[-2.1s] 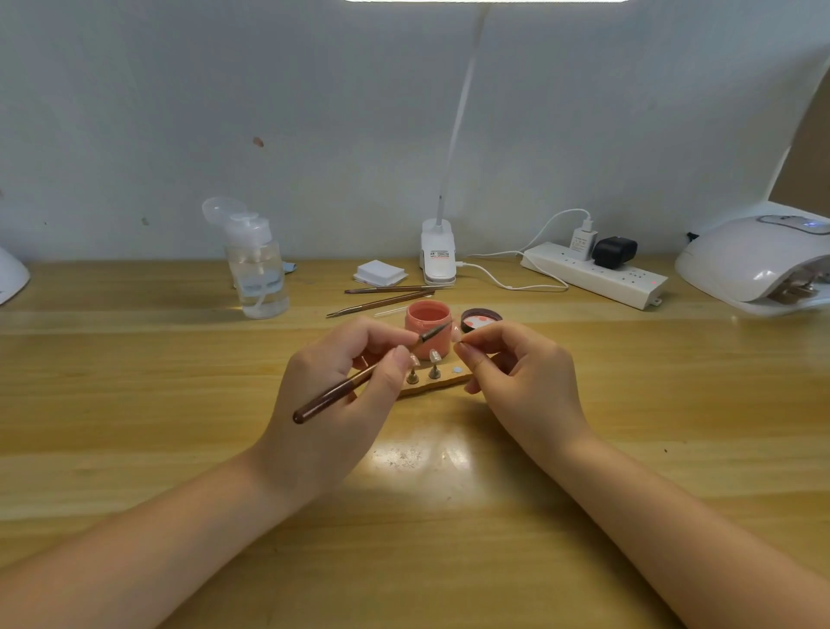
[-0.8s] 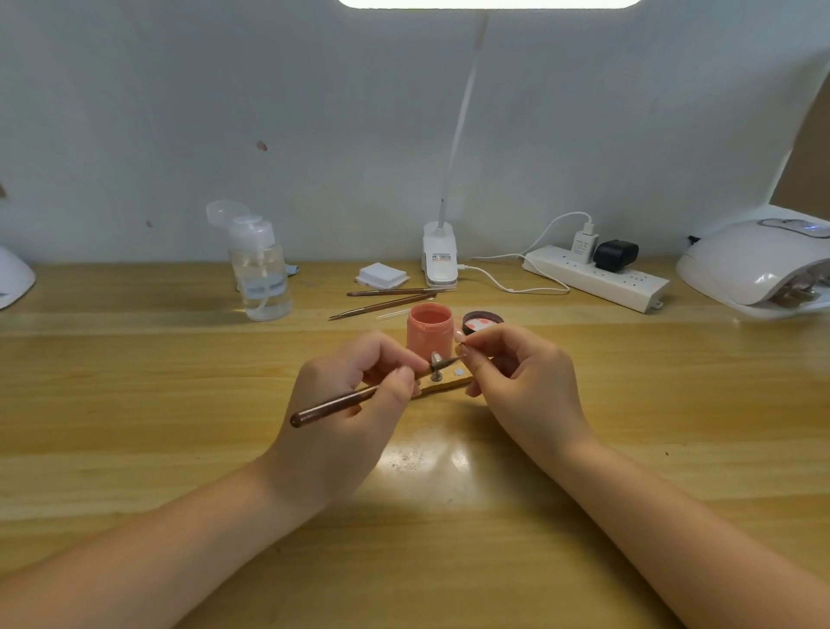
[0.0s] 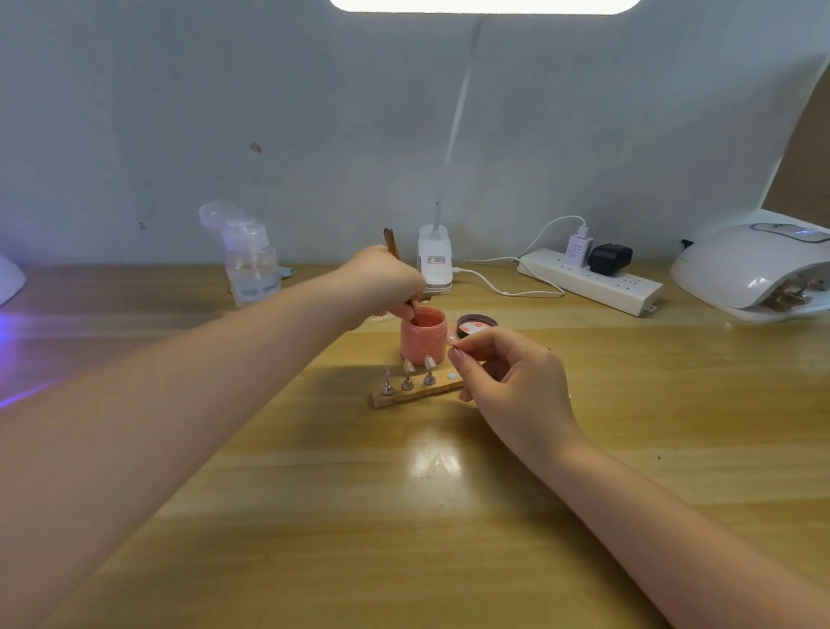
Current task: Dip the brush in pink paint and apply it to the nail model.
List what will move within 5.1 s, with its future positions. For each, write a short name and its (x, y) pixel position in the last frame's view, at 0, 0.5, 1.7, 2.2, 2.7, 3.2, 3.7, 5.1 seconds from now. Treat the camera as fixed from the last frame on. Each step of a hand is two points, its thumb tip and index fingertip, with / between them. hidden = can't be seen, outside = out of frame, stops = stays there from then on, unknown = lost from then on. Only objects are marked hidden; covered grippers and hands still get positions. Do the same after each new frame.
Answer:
copper-handled nail brush: (402, 276) (343, 277) (373, 376) (375, 380) (358, 329) (401, 274) (372, 259) (336, 286)
left hand: (416, 287)/(415, 296) (363, 271)/(380, 278) (408, 354)/(427, 353) (413, 357)/(428, 360) (384, 313)/(407, 314) (413, 281)/(416, 294) (382, 263)/(394, 274) (347, 289)/(354, 290)

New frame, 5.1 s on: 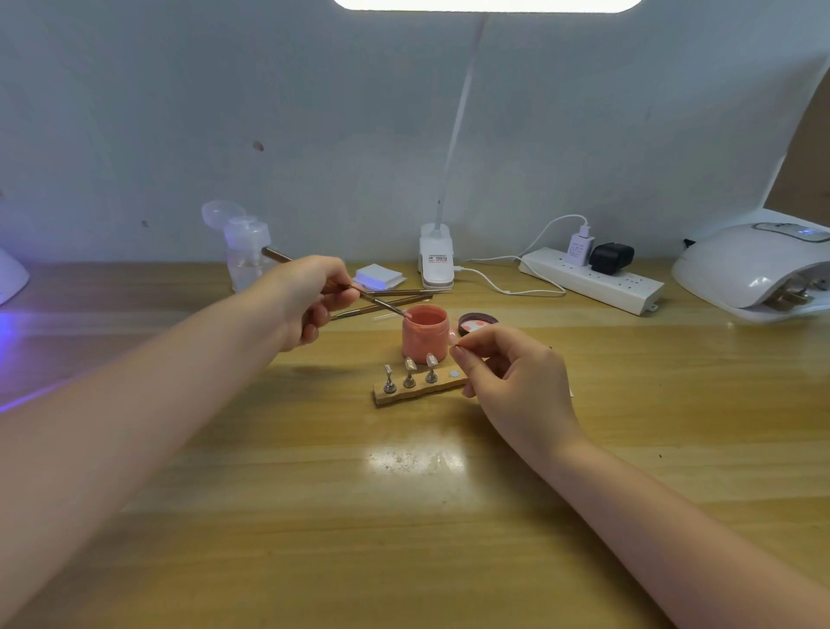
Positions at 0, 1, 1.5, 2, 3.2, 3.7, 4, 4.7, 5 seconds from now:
copper-handled nail brush: (338, 284) (368, 386) (383, 373) (373, 386) (382, 373) (375, 364) (375, 364) (380, 373) (385, 375)
left hand: (349, 287)/(356, 289) (402, 364)/(419, 363) (418, 357)/(434, 344) (412, 364)/(426, 361) (411, 362)/(434, 347) (409, 349)/(427, 334) (407, 348)/(426, 336) (410, 359)/(429, 350) (416, 362)/(434, 349)

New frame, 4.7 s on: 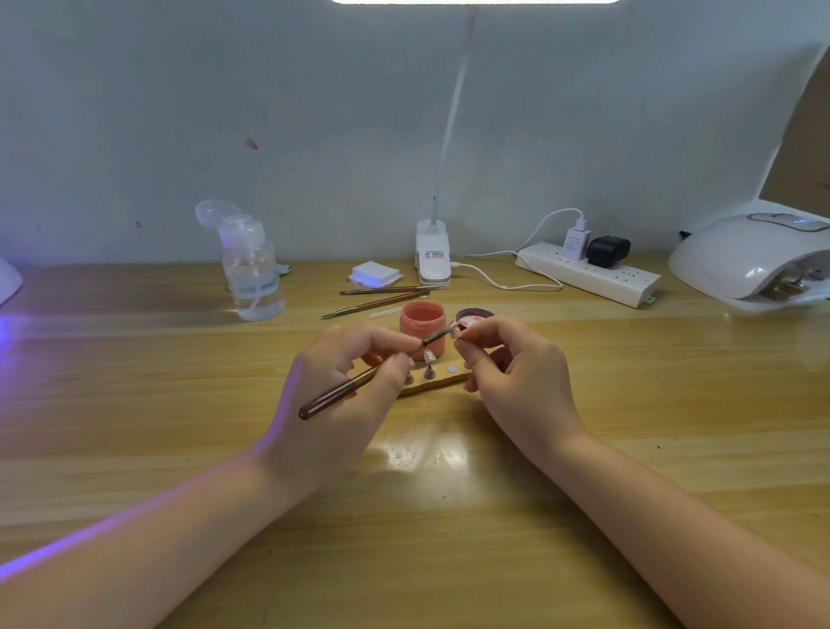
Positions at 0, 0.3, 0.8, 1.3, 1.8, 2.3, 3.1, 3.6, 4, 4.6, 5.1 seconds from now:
copper-handled nail brush: (377, 370) (383, 371) (373, 375) (369, 377) (353, 332) (408, 271) (318, 274) (367, 355) stops
left hand: (407, 355)/(426, 346) (413, 358)/(431, 345) (408, 358)/(427, 348) (405, 354)/(419, 354) (381, 312)/(396, 317) (421, 285)/(418, 288) (333, 266)/(353, 276) (397, 340)/(418, 330) (403, 345)/(424, 338) stops

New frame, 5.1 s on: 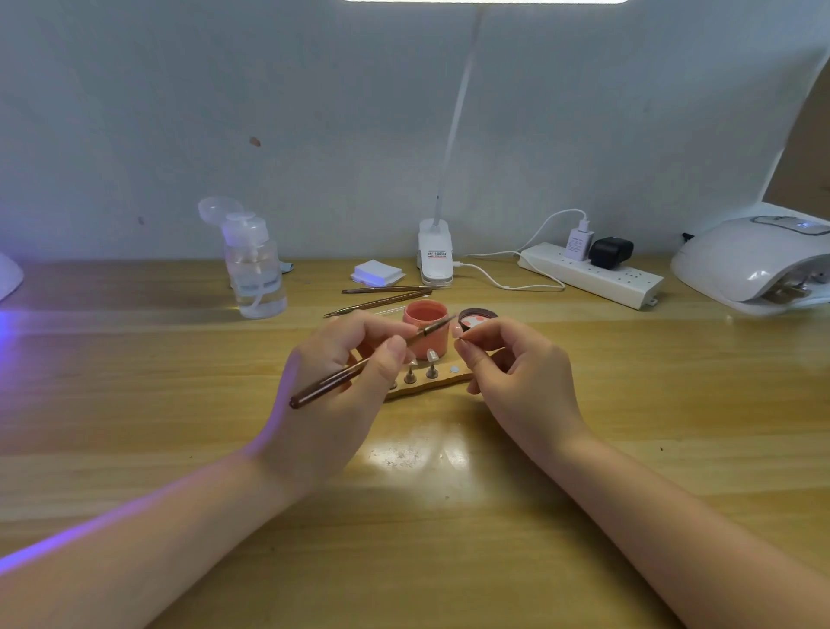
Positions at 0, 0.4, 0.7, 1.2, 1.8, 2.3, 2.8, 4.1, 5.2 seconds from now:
copper-handled nail brush: (373, 359) (378, 374) (371, 380) (371, 362) (374, 364) (326, 342) (327, 345) (352, 355) (401, 261)
nail tip on metal peg: (458, 333) (456, 334) (455, 338) (457, 335) (458, 334) (475, 322) (455, 355) hidden hidden
left hand: (406, 342)/(424, 338) (413, 351)/(429, 352) (412, 359)/(429, 362) (403, 342)/(420, 340) (402, 344)/(421, 345) (336, 326)/(368, 325) (337, 330)/(364, 329) (361, 346)/(385, 342) (412, 263)/(410, 274)
right hand: (459, 344)/(459, 342) (460, 345)/(459, 343) (459, 347)/(460, 345) (459, 346)/(458, 344) (459, 347)/(457, 343) (477, 326)/(476, 325) (457, 355)/(457, 362) (444, 363)/(442, 366) (438, 363)/(438, 365)

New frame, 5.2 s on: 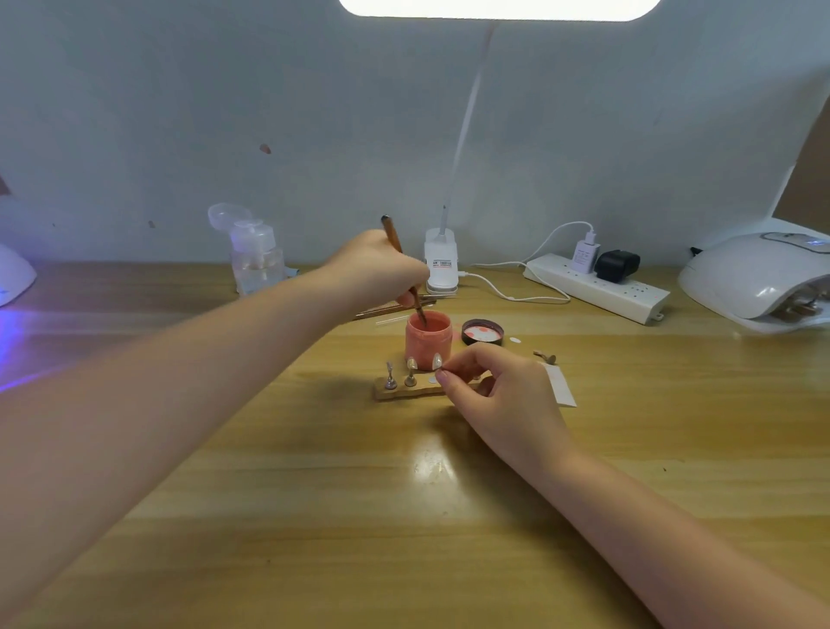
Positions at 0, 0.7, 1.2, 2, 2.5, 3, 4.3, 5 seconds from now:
copper-handled nail brush: (406, 271) (357, 272) (342, 319) (362, 387) (365, 378) (361, 388) (366, 376) (370, 376)
nail tip on metal peg: (437, 364) (442, 364) (443, 360) (448, 357) (449, 357) (454, 353) stops
left hand: (417, 273)/(414, 285) (362, 276)/(369, 280) (355, 307)/(374, 316) (391, 367)/(404, 373) (395, 359)/(407, 360) (398, 366)/(403, 373) (392, 357)/(404, 358) (400, 360)/(410, 358)
right hand: (440, 374)/(440, 376) (445, 372)/(445, 374) (448, 368)/(445, 369) (449, 365)/(448, 364) (451, 364)/(449, 365) (453, 362)/(450, 360) (453, 359)/(451, 360) (459, 358)/(459, 355)

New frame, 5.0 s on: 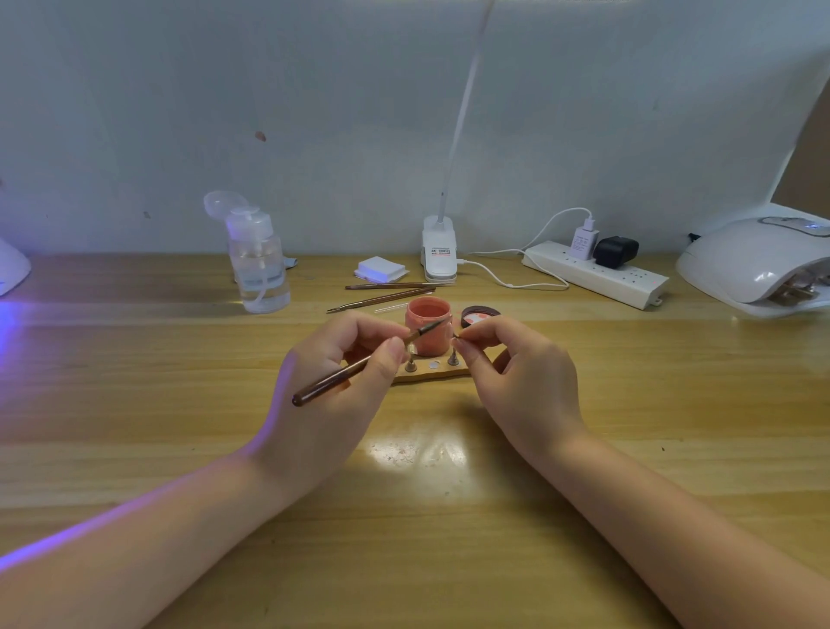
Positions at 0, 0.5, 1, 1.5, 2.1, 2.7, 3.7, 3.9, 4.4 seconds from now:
copper-handled nail brush: (371, 359) (367, 372) (360, 357) (357, 369) (365, 360) (368, 361) (358, 365) (356, 354) (356, 354)
left hand: (401, 343)/(411, 341) (397, 353)/(407, 355) (389, 338)/(404, 339) (384, 345)/(403, 347) (387, 341)/(404, 343) (389, 345)/(407, 347) (384, 343)/(402, 350) (381, 332)/(396, 340) (381, 332)/(398, 339)

